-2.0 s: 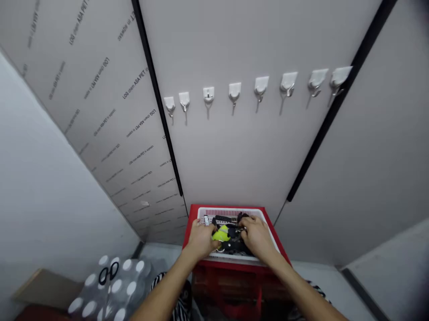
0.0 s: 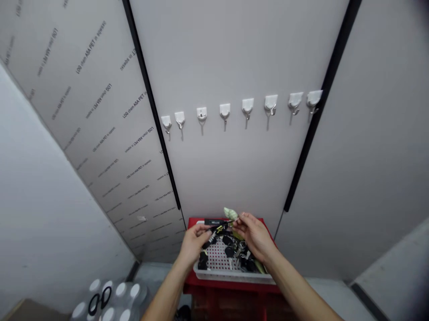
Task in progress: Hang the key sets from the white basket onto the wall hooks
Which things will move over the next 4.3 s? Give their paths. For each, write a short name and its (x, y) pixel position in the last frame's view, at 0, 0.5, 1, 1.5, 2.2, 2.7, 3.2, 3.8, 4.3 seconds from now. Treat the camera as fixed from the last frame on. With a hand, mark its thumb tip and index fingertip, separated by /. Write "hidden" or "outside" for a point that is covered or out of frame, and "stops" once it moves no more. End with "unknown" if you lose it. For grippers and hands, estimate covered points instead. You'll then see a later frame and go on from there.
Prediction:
black strap keychain with green charms: (225, 224) (215, 236) (189, 215) (174, 176) stops
car key fob with braided strap: hidden hidden hidden hidden hidden hidden (226, 239) (224, 234) (216, 215)
left hand: (213, 233)/(211, 230) (211, 221)/(223, 221) (190, 177)/(192, 182) (160, 135)/(157, 134) (163, 137)/(164, 141) (216, 228)/(219, 222) (218, 242)/(218, 239) (224, 229)/(222, 225) (212, 193)/(210, 189)
right hand: (240, 215)/(242, 220) (213, 224)/(209, 227) (192, 181)/(191, 190) (174, 141)/(174, 144) (172, 145)/(172, 141) (237, 233)/(234, 231) (238, 235)/(236, 235) (228, 241)/(225, 233) (216, 213)/(211, 209)

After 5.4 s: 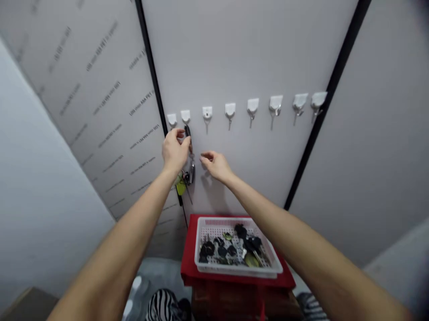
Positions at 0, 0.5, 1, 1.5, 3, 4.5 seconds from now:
key ring with brass charms: (252, 259) (252, 259) (252, 259) (252, 259) (207, 142) (209, 148)
left hand: (189, 140)/(185, 134) (228, 249)/(229, 237) (226, 246)/(227, 233) (219, 231)/(219, 225) (202, 124)/(200, 121) (223, 245)/(227, 235)
right hand: (201, 160)/(200, 158) (245, 242)/(239, 232) (241, 241)/(235, 232) (241, 236)/(239, 237) (208, 120)/(207, 122) (238, 247)/(232, 236)

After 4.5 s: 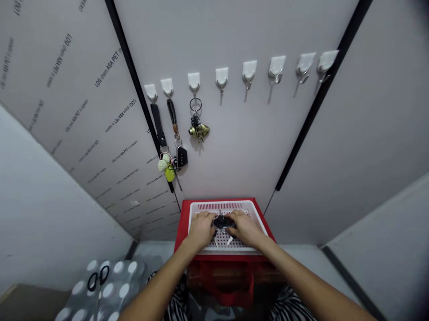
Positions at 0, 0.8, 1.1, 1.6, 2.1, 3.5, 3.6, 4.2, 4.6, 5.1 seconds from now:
keys on silver clip: (224, 221) (222, 225) (222, 225) (223, 225) (228, 174) (221, 123) stops
small bunch of black keys: hidden hidden hidden hidden hidden (212, 217) (212, 217) (215, 214) (224, 215) (239, 139)
left hand: (214, 227)/(218, 218) (214, 226)/(216, 216) (214, 226)/(216, 217) (214, 227)/(217, 218) (226, 170)/(230, 168) (207, 221)/(209, 216) (207, 220)/(209, 215) (215, 222)/(216, 206) (221, 221)/(221, 215) (240, 142)/(241, 134)
right hand: (229, 228)/(224, 218) (234, 232)/(230, 230) (233, 234)/(232, 232) (233, 228)/(231, 227) (224, 159)/(222, 156) (220, 222)/(212, 214) (220, 219)/(214, 215) (221, 212)/(219, 214) (229, 208)/(229, 212) (245, 124)/(243, 128)

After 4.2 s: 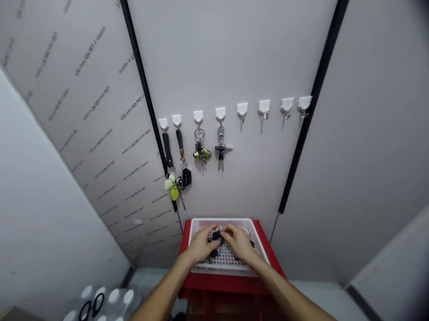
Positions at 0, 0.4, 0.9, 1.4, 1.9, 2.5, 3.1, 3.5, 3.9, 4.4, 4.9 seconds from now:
small bunch of black keys: (217, 235) (226, 237) (236, 164) (238, 128) (240, 138) stops
black keys on linked rings: hidden hidden hidden hidden hidden (214, 249) (219, 249) (223, 247) (236, 217) (263, 133) (263, 133)
left hand: (217, 244)/(217, 228) (223, 243)/(223, 237) (237, 166)/(238, 159) (236, 131)/(238, 126) (215, 214)/(218, 208) (210, 242)/(211, 245) (217, 234)/(219, 236) (223, 236)/(225, 229) (238, 207)/(242, 211) (266, 131)/(267, 135) (267, 136)/(267, 138)
right hand: (222, 233)/(221, 236) (231, 229)/(231, 234) (240, 152)/(239, 155) (245, 117)/(244, 117) (240, 193)/(235, 189) (219, 252)/(214, 246) (219, 239)/(217, 243) (224, 230)/(219, 234) (238, 200)/(234, 206) (269, 117)/(264, 125) (266, 121)/(262, 130)

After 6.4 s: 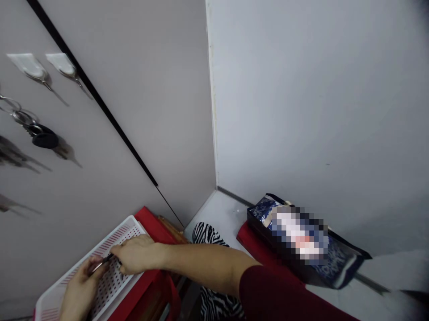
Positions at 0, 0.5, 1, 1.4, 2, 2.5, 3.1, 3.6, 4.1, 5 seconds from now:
bunch of black and silver keys: (107, 260) (98, 246) (98, 262) (81, 274) (55, 189) (48, 97) (59, 110) stops
bunch of large black keys: hidden hidden hidden hidden hidden hidden outside outside (76, 310) (70, 183)
left hand: (110, 261)/(105, 261) (100, 265)/(100, 255) (91, 272)/(99, 268) (70, 279)/(80, 276) (29, 193)/(33, 184) (21, 112)/(27, 93) (19, 284)/(38, 254) outside/(77, 313) (79, 302)/(86, 297) (67, 186)/(68, 176)
right hand: (116, 272)/(113, 259) (102, 243)/(101, 250) (97, 250)/(104, 254) (87, 268)/(80, 264) (32, 181)/(46, 185) (13, 72)/(37, 87) (85, 157)/(85, 152) (81, 319)/outside (92, 304)/(89, 299) (62, 178)/(75, 182)

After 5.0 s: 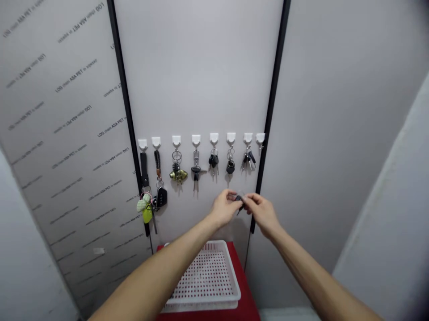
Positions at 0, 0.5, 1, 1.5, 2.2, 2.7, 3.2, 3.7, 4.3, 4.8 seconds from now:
black strap keychain with green charms: (145, 196) (145, 196) (145, 196) (145, 196) (145, 196) (145, 196) (145, 196) (145, 196) (153, 202) hidden
key ring with brass charms: (178, 171) (178, 171) (178, 171) (178, 171) (178, 171) (178, 171) (178, 171) (178, 171) (170, 168) (180, 153)
bunch of large black keys: (240, 202) (264, 154) (259, 159) stops
left hand: (240, 203)/(238, 196) (263, 163)/(264, 156) (252, 195)/(255, 184) (196, 278)/(200, 269) (191, 285)/(196, 275) (185, 234)/(179, 204) (183, 196)/(170, 160) (155, 189)/(147, 170) (148, 165)/(145, 163) unknown
right hand: (242, 198)/(242, 202) (267, 150)/(266, 154) (266, 164)/(265, 164) (204, 269)/(200, 273) (205, 277)/(200, 276) (197, 242)/(191, 216) (183, 198)/(195, 164) (198, 187)/(203, 170) (167, 163)/(173, 155) (176, 136)/(176, 141)

